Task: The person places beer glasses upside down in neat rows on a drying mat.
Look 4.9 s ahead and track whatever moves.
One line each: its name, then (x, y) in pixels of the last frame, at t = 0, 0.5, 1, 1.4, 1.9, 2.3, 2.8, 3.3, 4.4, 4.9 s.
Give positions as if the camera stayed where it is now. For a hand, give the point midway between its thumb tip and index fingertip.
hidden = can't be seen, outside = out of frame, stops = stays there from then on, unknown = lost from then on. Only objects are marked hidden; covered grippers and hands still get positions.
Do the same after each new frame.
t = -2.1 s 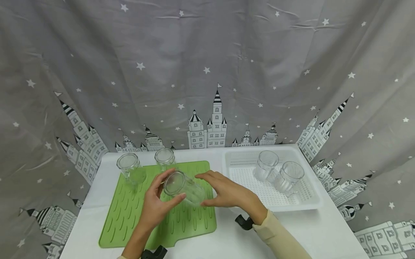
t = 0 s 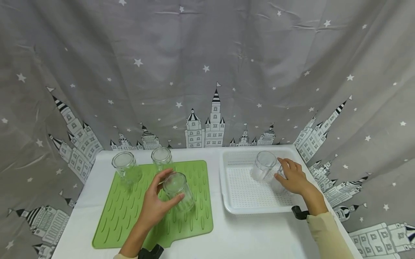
clear glass beer mug: (179, 191) (188, 174) (195, 163) stops
left hand: (170, 181) (181, 165) (189, 154) (190, 155) (193, 153) (194, 153) (188, 156) (171, 178) (107, 230) (107, 230)

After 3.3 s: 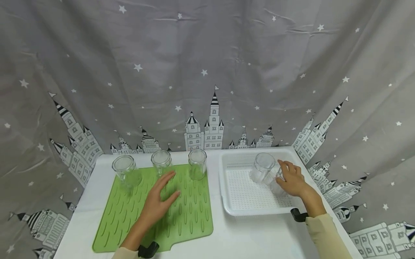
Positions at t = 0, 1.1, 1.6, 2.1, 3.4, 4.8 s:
clear glass beer mug: (282, 181) (282, 181) (282, 181) (283, 180) (294, 172) (227, 175)
left hand: (170, 181) (107, 234) stops
right hand: (269, 168) (270, 169) (272, 169) (274, 171) (283, 160) (213, 168)

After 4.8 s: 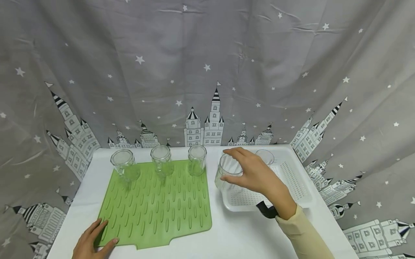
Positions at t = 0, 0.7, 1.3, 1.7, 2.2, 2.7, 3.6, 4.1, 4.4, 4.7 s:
clear glass beer mug: (228, 172) (191, 185) (176, 191) stops
left hand: (105, 228) (104, 230) (105, 229) (128, 214) (161, 198) (170, 198) (163, 197) stops
right hand: (215, 164) (174, 175) (158, 182) (157, 183) (158, 183) (158, 186) (164, 179) (172, 178) (175, 178) (177, 178)

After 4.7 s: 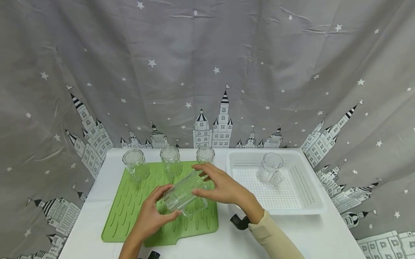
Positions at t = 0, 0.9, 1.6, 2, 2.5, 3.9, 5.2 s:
clear glass beer mug: (184, 191) (186, 190) (168, 203) (168, 202) (166, 204) (163, 204) (149, 187)
left hand: (171, 197) (167, 197) (161, 193) (161, 193) (160, 194) (156, 194) (139, 177)
right hand: (185, 178) (189, 179) (189, 184) (191, 182) (215, 167) (253, 156) (255, 157)

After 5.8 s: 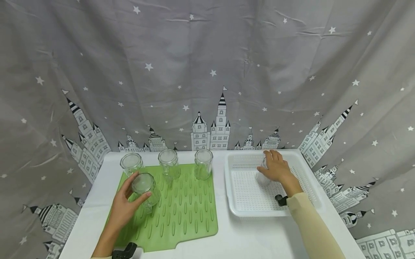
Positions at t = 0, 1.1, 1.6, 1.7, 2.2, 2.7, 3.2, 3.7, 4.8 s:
clear glass beer mug: (267, 169) (267, 169) (267, 169) (267, 169) (268, 171) (268, 170) (272, 164) (272, 163) (242, 167)
left hand: (137, 181) (120, 220) stops
right hand: (254, 159) (254, 159) (254, 159) (254, 159) (258, 163) (258, 162) (260, 153) (259, 152) (227, 157)

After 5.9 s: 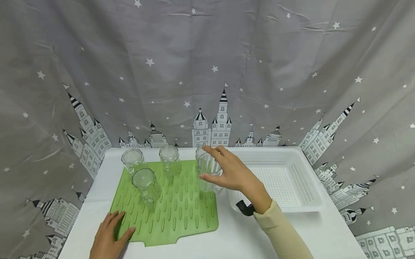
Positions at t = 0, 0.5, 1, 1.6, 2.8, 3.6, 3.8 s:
clear glass beer mug: (209, 173) (209, 174) (208, 176) (203, 180) (199, 182) (197, 184) (192, 192)
left hand: (123, 218) (150, 214) (183, 188) (193, 187) (185, 187) stops
right hand: (194, 162) (193, 163) (193, 165) (188, 170) (195, 168) (199, 167) (200, 167)

